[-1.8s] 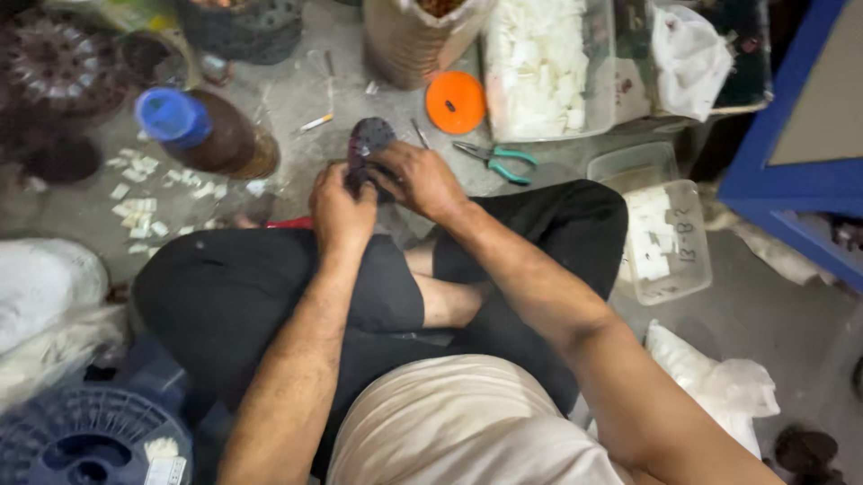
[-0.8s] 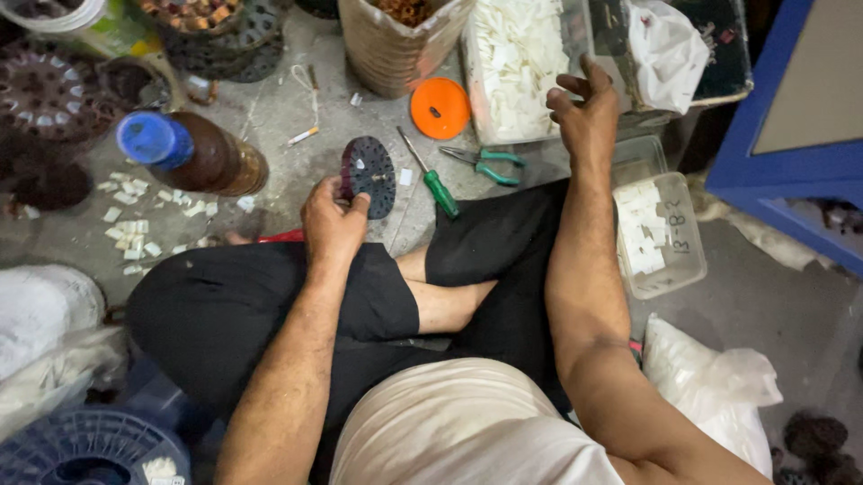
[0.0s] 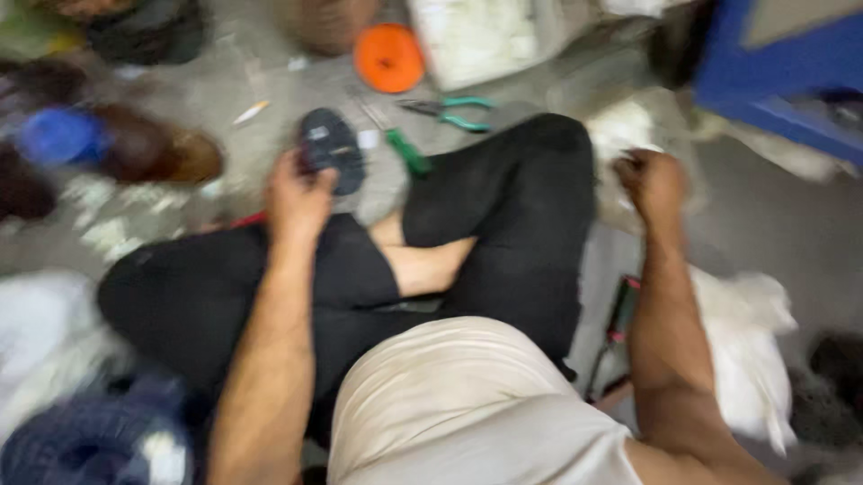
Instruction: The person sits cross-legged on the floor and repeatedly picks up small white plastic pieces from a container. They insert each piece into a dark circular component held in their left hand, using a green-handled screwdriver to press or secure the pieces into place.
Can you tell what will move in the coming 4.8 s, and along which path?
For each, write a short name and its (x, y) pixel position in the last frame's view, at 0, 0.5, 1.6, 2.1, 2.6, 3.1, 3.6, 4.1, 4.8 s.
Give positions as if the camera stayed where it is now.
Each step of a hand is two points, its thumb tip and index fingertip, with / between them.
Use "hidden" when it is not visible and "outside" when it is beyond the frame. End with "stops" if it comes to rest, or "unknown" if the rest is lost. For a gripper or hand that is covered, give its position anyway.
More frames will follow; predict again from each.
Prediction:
dark round slotted stator: (330, 151) (308, 153) (265, 159) (265, 159) (265, 159) (265, 159) (269, 178) (273, 178) (283, 182)
small white plastic piece: (318, 132) (292, 136) (247, 155) (247, 155) (247, 155) (247, 155) hidden hidden hidden
small white plastic piece: hidden (610, 166) (308, 161) (301, 163) (312, 183) (292, 187) (269, 170) (268, 168) hidden
left hand: (332, 172)/(310, 153) (311, 175)/(284, 149) (311, 167)/(320, 164) (303, 169)/(305, 161) (309, 187)/(307, 179) (285, 186)/(277, 185) (282, 187)/(264, 171) (283, 187)/(270, 171) (287, 190)/(270, 176)
right hand: (617, 165)/(624, 160) (610, 166)/(623, 178) (326, 171)/(301, 121) (336, 181)/(295, 137) (322, 183)/(324, 179) (298, 198)/(293, 176) (274, 176)/(271, 160) (277, 176)/(281, 163) (285, 179)/(287, 165)

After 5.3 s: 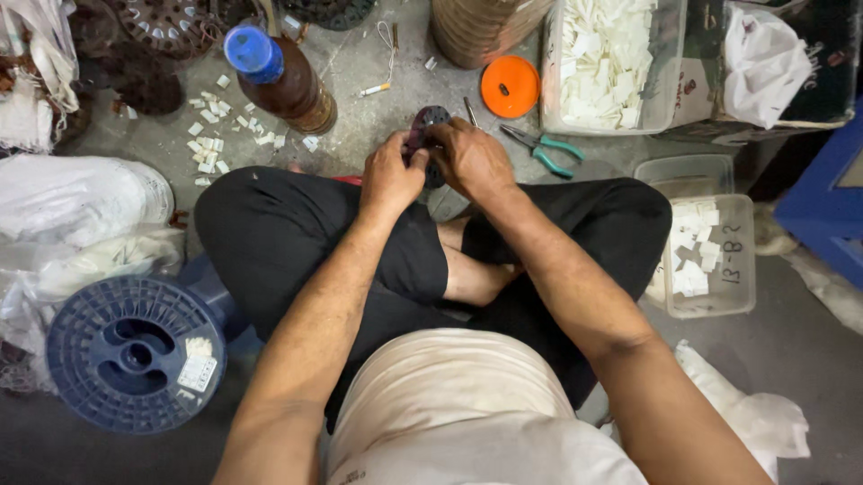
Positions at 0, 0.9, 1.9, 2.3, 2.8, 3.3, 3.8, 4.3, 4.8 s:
small white plastic piece: hidden hidden hidden (447, 159) (444, 181) (434, 141) (423, 138) stops
left hand: (424, 152)/(415, 137) (429, 159)/(414, 127) (437, 150)/(430, 152) (440, 165)/(441, 165) (442, 176)/(438, 174) (424, 159)/(405, 138) (423, 158)/(416, 145) stops
right hand: (432, 153)/(430, 136) (673, 234)/(679, 225) (634, 178)/(641, 180) (448, 183)/(452, 165) (450, 179)/(451, 168) (440, 147)/(445, 136) (425, 148)/(431, 131) (428, 146)/(428, 133) (432, 149)/(433, 137)

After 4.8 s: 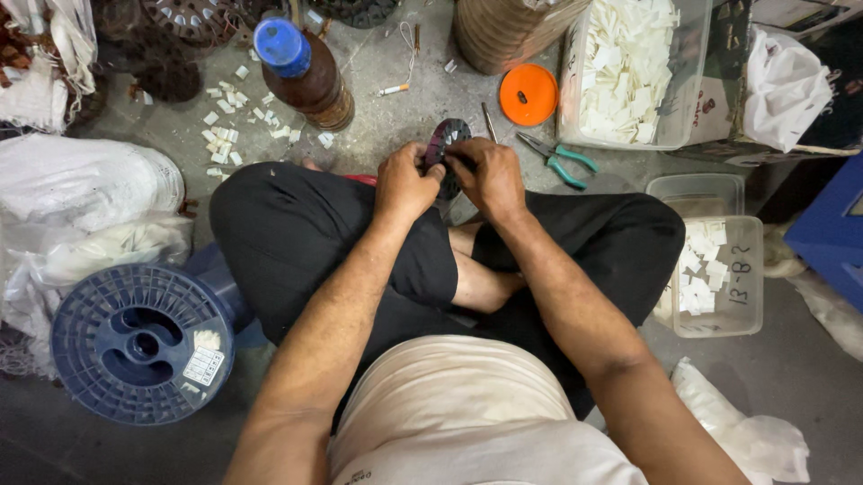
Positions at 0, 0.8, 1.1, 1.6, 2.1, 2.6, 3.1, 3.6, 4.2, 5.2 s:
small white plastic piece: hidden hidden hidden hidden (610, 201) (467, 175) (466, 191) (456, 162) (444, 149) hidden
left hand: (441, 166)/(432, 156) (444, 168)/(427, 151) (445, 175)/(428, 149) (448, 174)/(431, 139) (458, 177)/(451, 168) (462, 181)/(458, 171) (464, 189)/(462, 185) (442, 166)/(433, 156) stops
right hand: (450, 159)/(452, 148) (478, 175)/(480, 157) (712, 221)/(721, 211) (693, 254)/(699, 254) (618, 211)/(647, 177) (471, 181)/(485, 135) (473, 190)/(475, 187) (460, 170)/(468, 157) (449, 156)/(448, 140) (449, 155)/(455, 143)

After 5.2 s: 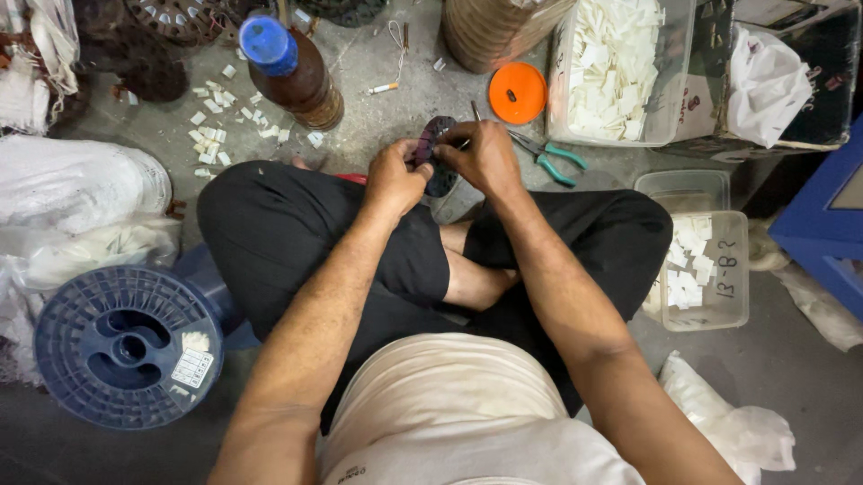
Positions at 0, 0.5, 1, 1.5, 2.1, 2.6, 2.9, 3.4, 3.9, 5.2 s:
small white plastic piece: hidden hidden hidden hidden (680, 252) (507, 184) (452, 181) (452, 184) (448, 171) (434, 144)
left hand: (430, 167)/(425, 148) (429, 163)/(420, 147) (437, 166)/(417, 140) (432, 160)/(419, 136) (431, 166)/(417, 156) (435, 157)/(432, 160) (443, 175)/(452, 171) (451, 183)/(450, 178) (439, 164)/(434, 164) (434, 170)/(419, 142)
right hand: (439, 151)/(444, 140) (441, 159)/(439, 143) (507, 164)/(510, 146) (664, 250)/(671, 237) (684, 247)/(701, 242) (520, 186)/(516, 178) (457, 184)/(457, 167) (462, 183)/(463, 182) (451, 180)/(457, 165) (436, 146)/(441, 138)

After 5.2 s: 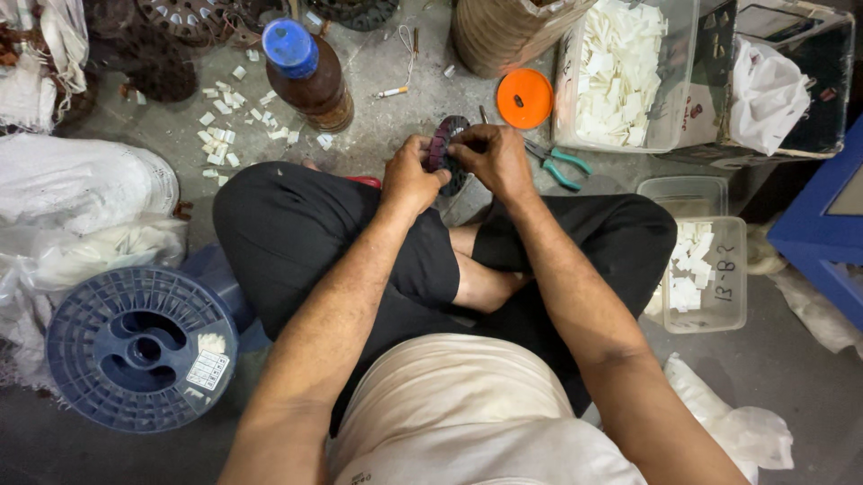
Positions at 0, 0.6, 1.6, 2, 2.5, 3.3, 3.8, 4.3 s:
small white plastic piece: hidden hidden hidden (722, 225) (483, 178) (474, 190) (469, 164) (452, 145)
left hand: (447, 173)/(433, 145) (447, 168)/(436, 145) (450, 169)/(432, 157) (447, 161)/(425, 139) (472, 189)/(474, 181) (471, 189)/(469, 182) (451, 162)/(439, 154) (446, 166)/(435, 146)
right hand: (452, 150)/(456, 142) (452, 161)/(453, 147) (667, 255)/(673, 250) (724, 233)/(727, 223) (486, 181)/(488, 160) (480, 188)/(483, 185) (475, 176)/(481, 163) (456, 148)/(461, 137)

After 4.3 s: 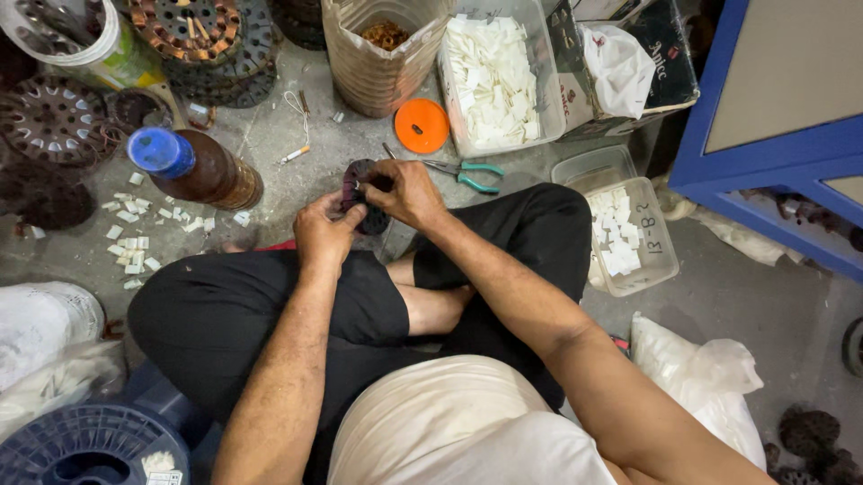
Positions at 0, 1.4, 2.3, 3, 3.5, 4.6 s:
left hand: (363, 209)/(348, 192) (363, 205)/(346, 188) (369, 208)/(348, 196) (366, 207)/(346, 186) (349, 212)/(337, 183) (390, 215)/(388, 205)
right hand: (365, 189)/(368, 178) (365, 189)/(368, 178) (596, 183)/(597, 169) (602, 229)/(606, 228) (613, 233)/(616, 226) (402, 206)/(404, 203)

